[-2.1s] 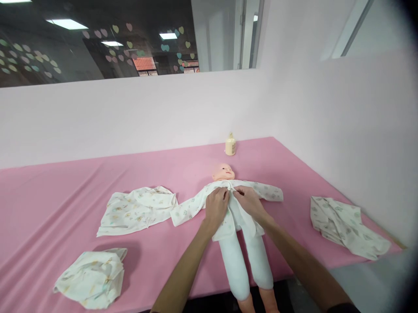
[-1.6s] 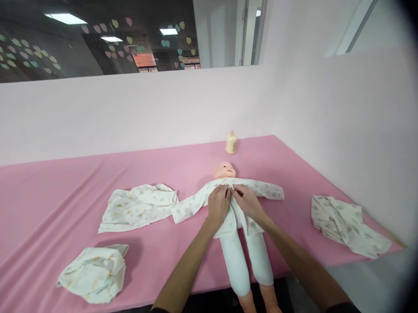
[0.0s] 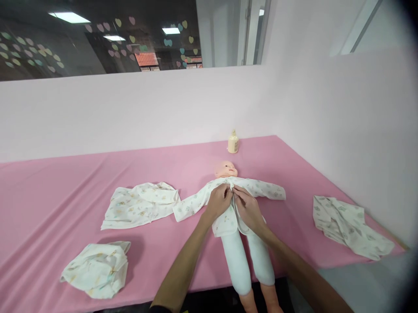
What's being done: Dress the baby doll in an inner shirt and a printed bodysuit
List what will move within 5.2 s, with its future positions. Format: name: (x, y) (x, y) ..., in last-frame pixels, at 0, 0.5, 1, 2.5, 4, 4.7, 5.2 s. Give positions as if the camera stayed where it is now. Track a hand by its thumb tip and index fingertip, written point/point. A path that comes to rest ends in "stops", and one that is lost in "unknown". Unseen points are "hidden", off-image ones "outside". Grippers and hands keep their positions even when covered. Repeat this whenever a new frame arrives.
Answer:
left hand: (229, 190)/(231, 195) (229, 186)/(229, 194) (231, 186)/(230, 194) (230, 208)/(229, 204) (228, 205)/(230, 205) (234, 207)/(237, 207) (236, 207)/(237, 209)
right hand: (237, 195)/(230, 188) (237, 196)/(233, 184) (235, 199)/(233, 185) (242, 210)/(240, 211) (244, 214)/(237, 213) (243, 206)/(237, 203) (240, 210)/(236, 213)

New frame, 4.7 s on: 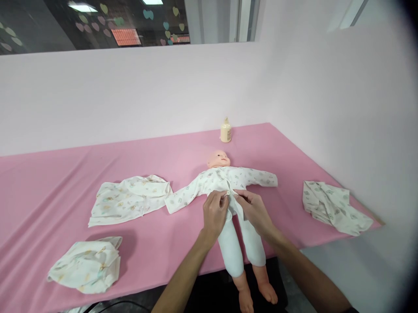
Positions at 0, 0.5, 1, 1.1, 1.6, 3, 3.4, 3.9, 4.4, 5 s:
right hand: (235, 196)/(229, 193) (232, 200)/(228, 203) (233, 206)/(228, 193) (233, 207)/(229, 193) (235, 206)/(229, 191) (240, 203)/(236, 192) (236, 195)/(232, 192) (234, 197)/(231, 192) stops

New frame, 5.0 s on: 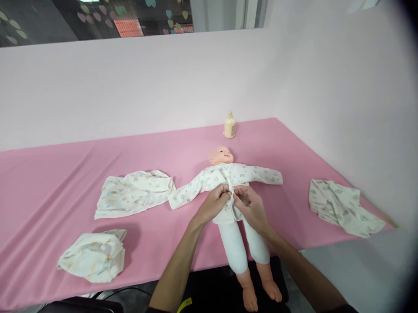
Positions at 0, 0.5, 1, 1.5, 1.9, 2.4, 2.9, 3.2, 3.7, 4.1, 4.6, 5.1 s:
left hand: (230, 194)/(232, 197) (229, 194)/(230, 198) (232, 195)/(233, 200) (233, 194)/(233, 199) (233, 192)/(233, 197) (234, 193)/(234, 196) (233, 194)/(235, 198) (234, 200)/(235, 199) (239, 222)/(238, 208) (226, 218)/(230, 214) (227, 224)/(229, 219) (210, 215)/(216, 211)
right hand: (235, 197)/(234, 191) (235, 196)/(233, 193) (238, 197)/(234, 194) (240, 197)/(235, 193) (241, 200)/(237, 194) (239, 199)/(237, 195) (240, 198)/(241, 202) (240, 198)/(241, 203) (243, 197)/(241, 199) (250, 220)/(243, 210) (249, 216)/(244, 214) (260, 207)/(256, 208)

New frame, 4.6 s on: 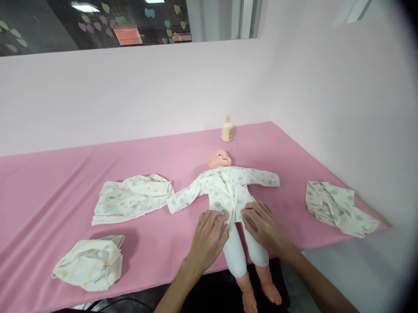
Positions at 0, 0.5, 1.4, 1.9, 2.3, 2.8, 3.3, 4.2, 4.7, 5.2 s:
white printed baby shirt: (228, 187) (229, 187) (231, 180) (228, 178) (230, 177) (229, 177) (227, 176) (231, 175) stops
left hand: (225, 227)/(228, 222) (208, 218)/(215, 214) (204, 179)/(205, 180) (202, 178)/(202, 181) (210, 202)/(208, 203) (201, 196)/(201, 191) (204, 186)/(205, 175) (204, 195)/(207, 175) (209, 187)/(204, 171) (201, 200)/(193, 186)
right hand: (247, 218)/(243, 217) (258, 210)/(254, 211) (252, 188)/(258, 195) (246, 180)/(251, 185) (255, 195)/(258, 200) (254, 185)/(251, 180) (246, 181)/(242, 167) (248, 189)/(244, 165) (248, 184)/(245, 165) (305, 204)/(301, 197)

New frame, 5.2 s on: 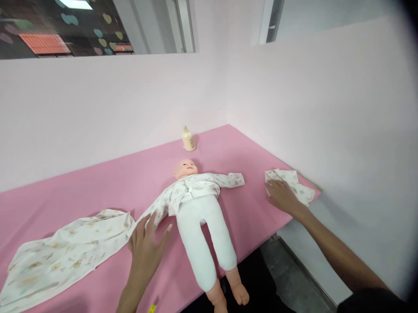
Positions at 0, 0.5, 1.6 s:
white baby pants with green print: (290, 185) (264, 189) (163, 228)
left hand: (168, 225)/(155, 212) (223, 215)/(212, 189) (171, 164)/(177, 169)
right hand: (266, 194)/(262, 188) (265, 158)/(259, 155) (195, 188)/(184, 170)

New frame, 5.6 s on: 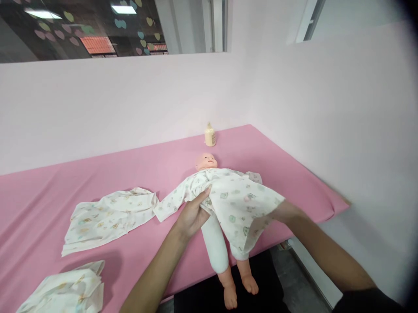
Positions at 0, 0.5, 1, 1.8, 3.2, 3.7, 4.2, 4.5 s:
white baby pants with green print: (240, 209) (232, 212) (118, 256) (182, 306) (184, 294) (186, 290) (186, 285) (189, 274)
baby doll: (216, 222) (216, 222) (216, 222) (209, 221) (208, 223) (207, 224) (205, 225) (207, 220)
left hand: (212, 188)/(221, 181) (224, 203)/(227, 191) (83, 264)/(79, 248) (180, 308)/(193, 280) (189, 295)/(195, 270) (204, 301)/(204, 281) (223, 308)/(210, 278) (216, 301)/(209, 284)

